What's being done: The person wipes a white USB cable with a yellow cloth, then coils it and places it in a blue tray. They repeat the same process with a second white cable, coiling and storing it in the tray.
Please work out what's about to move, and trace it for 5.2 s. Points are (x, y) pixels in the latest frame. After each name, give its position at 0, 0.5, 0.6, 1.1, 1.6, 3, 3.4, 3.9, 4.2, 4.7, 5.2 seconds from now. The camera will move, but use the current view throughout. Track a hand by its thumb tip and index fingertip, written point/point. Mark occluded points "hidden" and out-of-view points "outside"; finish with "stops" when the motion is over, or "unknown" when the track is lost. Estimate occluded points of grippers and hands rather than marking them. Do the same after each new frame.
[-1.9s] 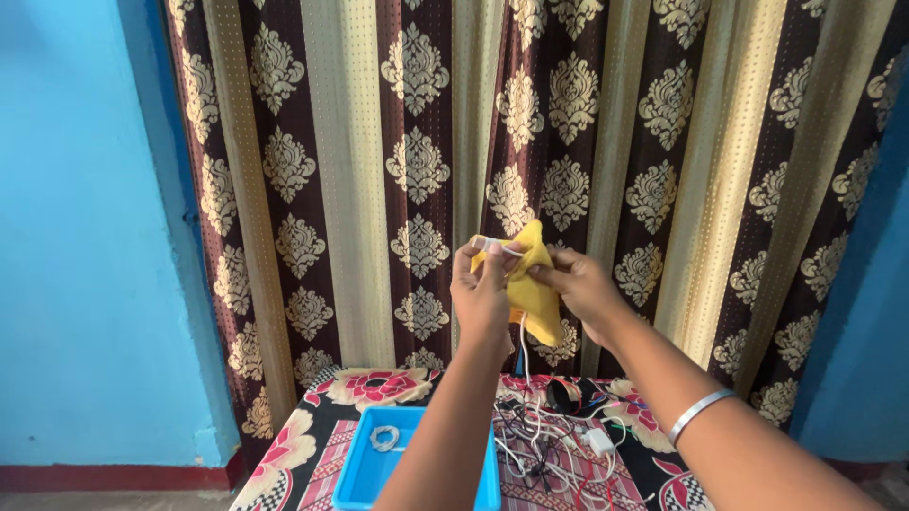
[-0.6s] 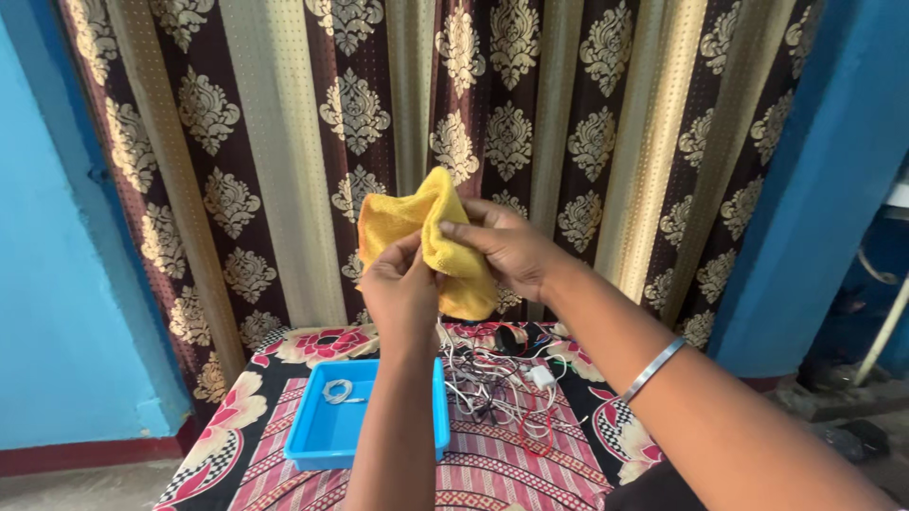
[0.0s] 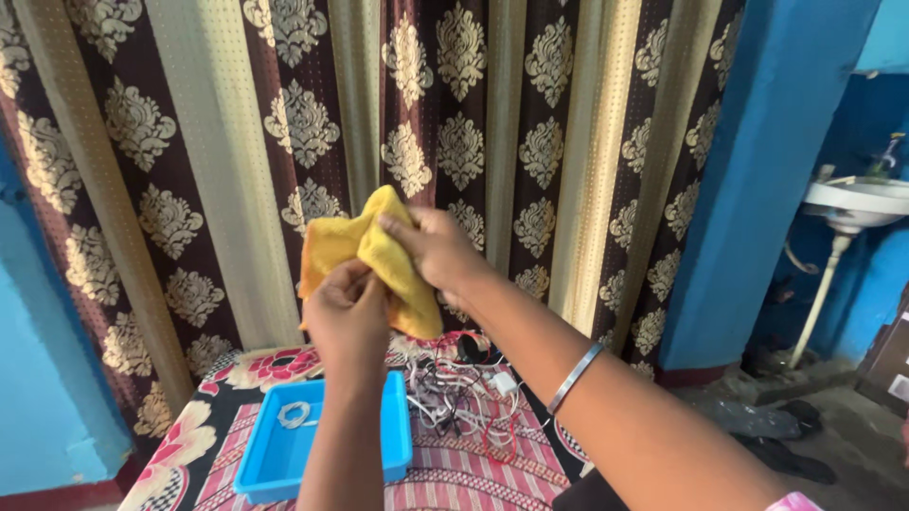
yellow cloth: (372, 255) (377, 260) (377, 257) (376, 273) (389, 264) (410, 247) (416, 239) (421, 239) (399, 244) (395, 240) (404, 237)
white USB cable: (393, 319) (387, 305) (388, 302) (337, 261) (357, 250) (449, 307) (453, 300) (452, 299) (438, 306) (438, 304) (447, 302)
left hand: (378, 266)/(381, 258) (377, 268)/(376, 259) (377, 266)/(375, 254) (354, 266)/(317, 231) (372, 253)/(349, 223) (384, 262)/(392, 273) (387, 259)/(398, 279) stops
right hand: (384, 221)/(377, 222) (381, 222)/(378, 234) (384, 222)/(377, 236) (367, 261)/(360, 228) (397, 272)/(380, 229) (423, 241)/(408, 216) (422, 239)/(414, 212) (436, 236)/(420, 210) (413, 244)/(400, 218) (407, 247)/(400, 219) (418, 241)/(406, 212)

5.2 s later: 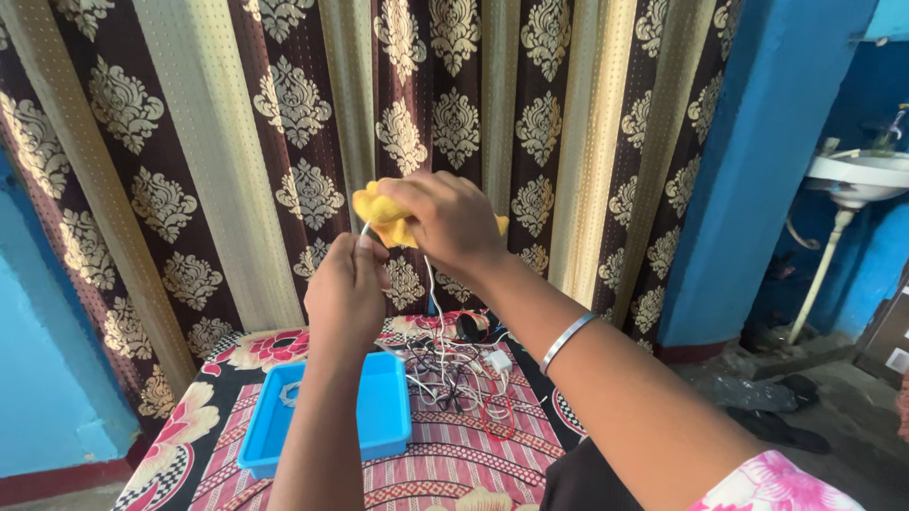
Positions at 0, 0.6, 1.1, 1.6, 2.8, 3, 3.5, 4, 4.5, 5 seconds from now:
yellow cloth: (385, 214) (384, 218) (384, 220) (383, 222) (400, 225) (421, 224) (430, 224) (431, 217) (424, 217) (402, 222)
white USB cable: (430, 281) (432, 286) (435, 288) (433, 287) (393, 244) (408, 240) (412, 237) (408, 234) (399, 228) (379, 230)
left hand: (364, 238)/(379, 259) (373, 240)/(386, 260) (375, 243)/(390, 260) (377, 244)/(391, 264) (389, 248)/(401, 275) (394, 256)/(406, 283) (399, 254)/(408, 279) (393, 249)/(404, 272) (384, 240)/(396, 263) (367, 238)/(378, 255)
right hand: (399, 219)/(385, 189) (398, 222)/(388, 191) (400, 222)/(386, 195) (397, 227)/(385, 199) (412, 231)/(400, 205) (432, 222)/(415, 199) (441, 219)/(423, 193) (444, 211)/(423, 188) (438, 213)/(421, 188) (416, 221)/(398, 193)

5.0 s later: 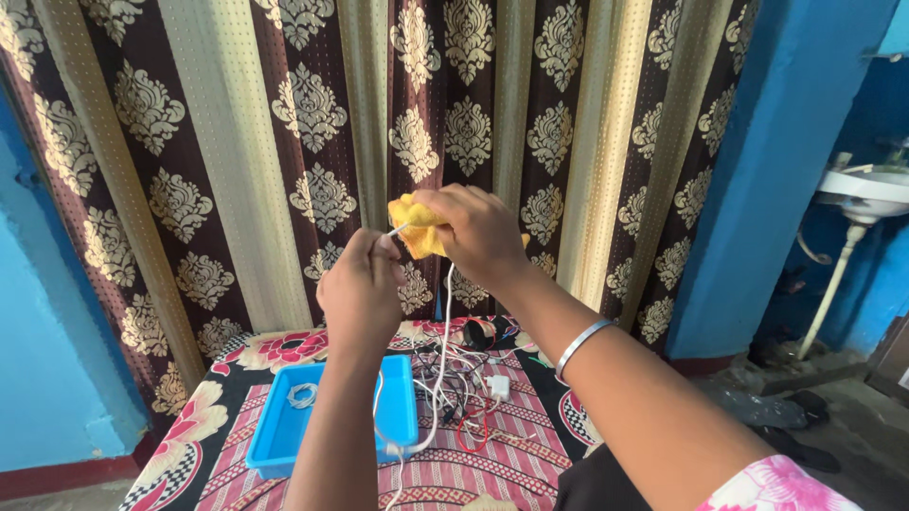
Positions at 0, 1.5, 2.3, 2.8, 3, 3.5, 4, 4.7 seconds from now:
yellow cloth: (418, 224) (437, 218) (409, 222) (428, 216) (440, 221) (421, 219) (398, 217) (392, 236)
white USB cable: (395, 231) (394, 225) (396, 366) (402, 379) (390, 390) (391, 409) (390, 388) (363, 217)
left hand: (383, 239)/(393, 256) (380, 238)/(392, 255) (389, 238)/(400, 254) (385, 230)/(397, 249) (380, 228)/(392, 250) (397, 240)/(409, 258) (384, 233)/(396, 252) (346, 223)/(361, 245)
right hand: (432, 224)/(415, 196) (455, 212)/(436, 188) (435, 220)/(415, 195) (450, 214)/(433, 188) (460, 218)/(442, 190) (445, 221)/(425, 193) (422, 223)/(402, 194) (392, 218)/(392, 198)

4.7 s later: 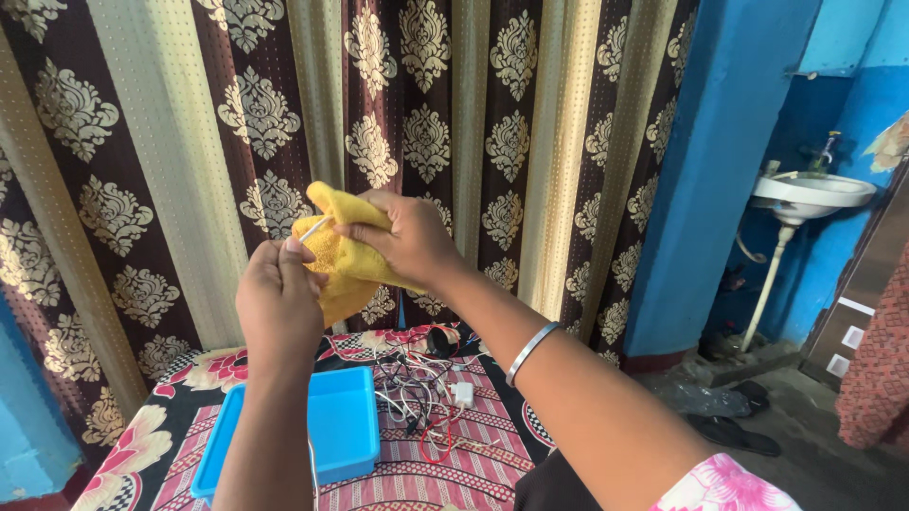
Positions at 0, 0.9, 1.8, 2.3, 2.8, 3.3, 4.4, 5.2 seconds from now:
yellow cloth: (344, 251) (342, 263) (347, 263) (360, 291) (364, 301) (398, 362) (411, 374) (411, 374)
white USB cable: (311, 233) (312, 441) (331, 432) (298, 418) (346, 366) (368, 349) (382, 327) (370, 300)
left hand: (293, 239)/(311, 262) (279, 243)/(301, 260) (309, 274)/(327, 286) (286, 253)/(302, 262) (343, 268)/(346, 276) (349, 295)/(353, 298) (311, 273)/(324, 275) (253, 179)/(280, 190)
right hand: (342, 232)/(342, 212) (339, 246)/(337, 227) (357, 240)/(357, 221) (368, 277)/(364, 253) (361, 295)/(358, 270) (396, 364)/(399, 345) (323, 260)/(326, 266) (311, 199)/(300, 202)

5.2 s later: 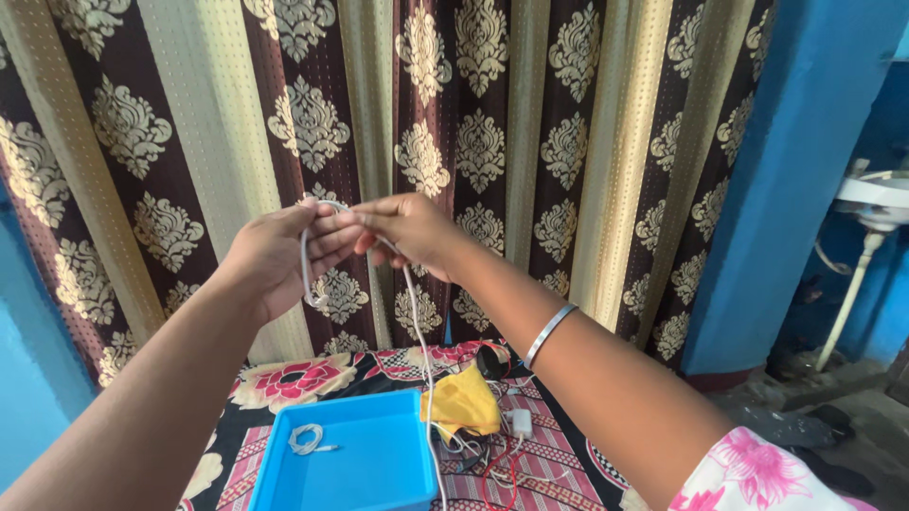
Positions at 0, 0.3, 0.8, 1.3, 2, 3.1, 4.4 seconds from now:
white USB cable: (419, 326) (442, 313) (426, 326) (429, 319) (414, 277) (321, 255) (305, 248)
left hand: (300, 199)/(328, 210) (281, 200)/(317, 218) (285, 194)/(339, 201) (302, 208)/(341, 220) (331, 220)/(378, 239) (306, 217)/(338, 238) (284, 203)/(318, 210)
right hand: (359, 218)/(347, 222) (360, 226)/(352, 232) (350, 260)/(355, 274) (338, 289)/(347, 287) (377, 174)/(361, 188) (337, 252)/(343, 261) (320, 310)/(330, 308)

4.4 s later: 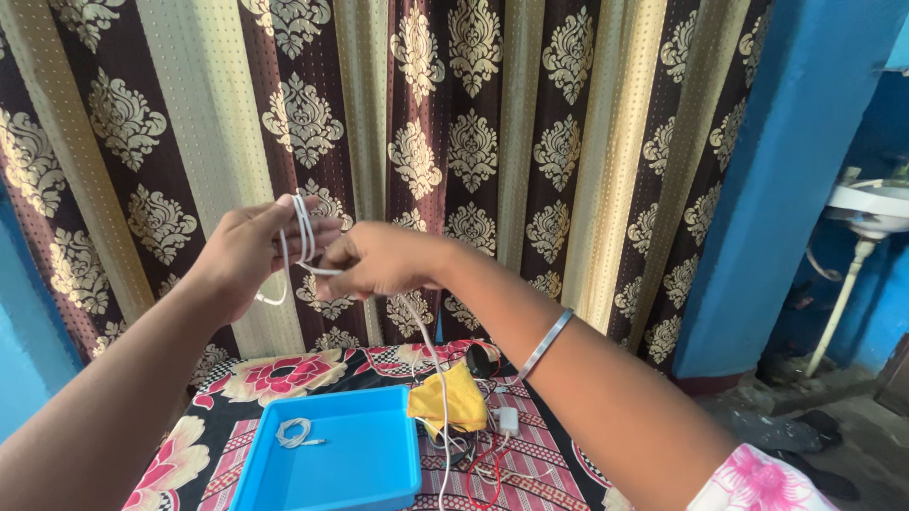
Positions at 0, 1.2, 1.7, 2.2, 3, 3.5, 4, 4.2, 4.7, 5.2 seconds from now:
white USB cable: (303, 241) (325, 222) (298, 243) (325, 219) (313, 196) (341, 238) (354, 214) (357, 214) (362, 218) (350, 222)
left hand: (283, 196)/(316, 205) (297, 177)/(345, 183) (291, 209)/(324, 229) (317, 182)/(364, 207) (329, 194)/(330, 215) (332, 191)/(352, 238) (334, 188)/(383, 189) (329, 181)/(386, 183) (350, 178)/(393, 199) (375, 207)/(364, 223)
right hand: (316, 303)/(325, 302) (335, 249)/(327, 258) (326, 232)/(323, 247) (360, 181)/(350, 187) (333, 257)/(343, 275) (348, 197)/(344, 196) (360, 150)/(348, 160) (368, 142)/(350, 155) (366, 149)/(345, 161) (348, 169)/(337, 173)

